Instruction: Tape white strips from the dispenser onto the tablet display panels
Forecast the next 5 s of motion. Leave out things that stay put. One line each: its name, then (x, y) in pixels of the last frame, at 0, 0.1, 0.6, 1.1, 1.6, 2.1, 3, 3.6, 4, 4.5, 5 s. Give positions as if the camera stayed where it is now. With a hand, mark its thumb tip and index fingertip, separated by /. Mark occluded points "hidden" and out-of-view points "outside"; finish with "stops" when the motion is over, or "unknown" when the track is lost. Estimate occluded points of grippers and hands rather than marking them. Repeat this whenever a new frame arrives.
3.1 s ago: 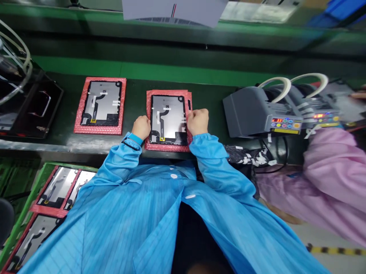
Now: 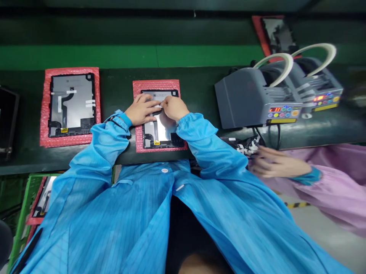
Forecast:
white tape strip: hidden hidden hidden (284, 131) (291, 125) (238, 111) (197, 102) (191, 104) (191, 106) (181, 114) (178, 115)
white tape strip: hidden hidden hidden hidden (265, 125) (209, 126) (181, 118) (179, 120) stops
left hand: (156, 120)/(161, 110) (157, 119)/(161, 108) (157, 118)/(160, 108) (167, 112)/(167, 104) (180, 118)/(178, 113) (209, 125)/(197, 122) (176, 116)/(172, 119) (175, 118)/(171, 121) (174, 118)/(171, 118) (176, 112)/(173, 115) (174, 113)/(171, 117)
right hand: (161, 105)/(162, 108) (161, 105)/(161, 108) (247, 122)/(234, 131) (287, 130)/(276, 137) (275, 122)/(279, 128) (213, 128)/(230, 117) (181, 115)/(193, 109) (180, 119)/(189, 110) (180, 119)/(190, 110) (183, 111)/(186, 118) (181, 115)/(181, 116)

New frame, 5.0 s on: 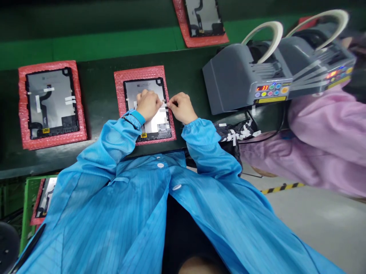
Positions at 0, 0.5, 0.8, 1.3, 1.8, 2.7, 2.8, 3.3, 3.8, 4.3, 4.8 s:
tablet display panel on pink bubble wrap: (202, 15) (202, 15) (202, 15) (175, 3) hidden hidden hidden (149, 99) (145, 106) stops
left hand: (160, 103)/(157, 108) (160, 105)/(157, 108) (160, 106)/(156, 106) (112, 58)/(114, 69) (112, 57)/(117, 59) (125, 102)/(120, 91) (124, 102)/(120, 91) (125, 102)/(123, 93) (122, 103)/(121, 96) (122, 103)/(120, 92) (121, 96)/(121, 90)
right hand: (168, 105)/(168, 106) (168, 105)/(168, 108) (170, 112)/(163, 112) (195, 20)/(194, 25) unknown

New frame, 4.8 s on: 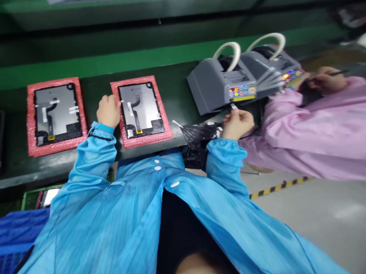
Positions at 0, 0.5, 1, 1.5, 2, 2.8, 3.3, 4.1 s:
white tape strip: (233, 107) (147, 96) (138, 99) (139, 100) hidden hidden hidden hidden
white tape strip: hidden hidden hidden hidden hidden (259, 105) (263, 101) (175, 91)
white tape strip: hidden hidden hidden hidden hidden hidden (233, 106) (162, 106)
left hand: (119, 104)/(119, 99) (137, 109)/(141, 104) (138, 109)/(141, 104) (138, 110)/(141, 102) (139, 108)/(140, 98) (148, 106)/(151, 99) (155, 107)/(157, 100) (159, 107)/(155, 110)
right hand: (234, 111)/(231, 115) (148, 98)/(152, 101) (142, 99)/(142, 103) (140, 99)/(145, 101) (207, 111)/(203, 120) (253, 109)/(250, 112) (233, 104)/(250, 106) (164, 106)/(173, 95)

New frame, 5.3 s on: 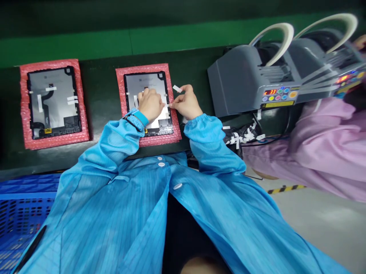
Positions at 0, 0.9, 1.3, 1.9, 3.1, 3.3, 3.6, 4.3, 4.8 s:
tablet display panel on pink bubble wrap: (148, 104) (148, 104) (148, 104) (148, 104) (143, 108) (82, 91) (57, 105) (48, 105) (48, 105)
white tape strip: (177, 88) (166, 97) (166, 99) (166, 100) hidden hidden hidden hidden hidden
left hand: (165, 103)/(159, 106) (162, 94)/(159, 97) (163, 97)/(158, 101) (161, 99)/(158, 100) (113, 105)/(114, 107) (45, 93)/(47, 92) (18, 101)/(18, 100) (151, 102)/(146, 96) (160, 91)/(157, 92)
right hand: (164, 103)/(174, 92) (169, 95)/(175, 97) (165, 97)/(170, 100) (170, 100)/(170, 102) (151, 98)/(155, 98) (89, 83)/(97, 84) (64, 97)/(68, 92) (231, 107)/(228, 118) (275, 110)/(265, 118)

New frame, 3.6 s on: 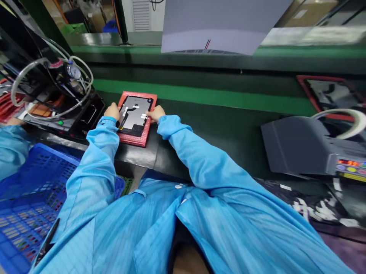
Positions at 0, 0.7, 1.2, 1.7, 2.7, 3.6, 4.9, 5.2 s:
tablet display panel on pink bubble wrap: (332, 94) (332, 94) (332, 94) (332, 94) hidden (204, 140) stops
white tape strip: hidden hidden (364, 185) (291, 160) outside (244, 143) hidden hidden
white tape strip: hidden hidden hidden (266, 159) hidden (243, 167) (202, 131) (200, 130)
left hand: (119, 107)/(117, 106) (206, 135)/(201, 130) (214, 130)/(209, 131) (271, 106)/(267, 107) unknown
right hand: (143, 113)/(147, 110) (300, 166)/(295, 177) outside/(355, 194) (273, 165)/(282, 162) outside (245, 150)/(244, 149) (203, 132)/(213, 133) (303, 165)/(292, 178)

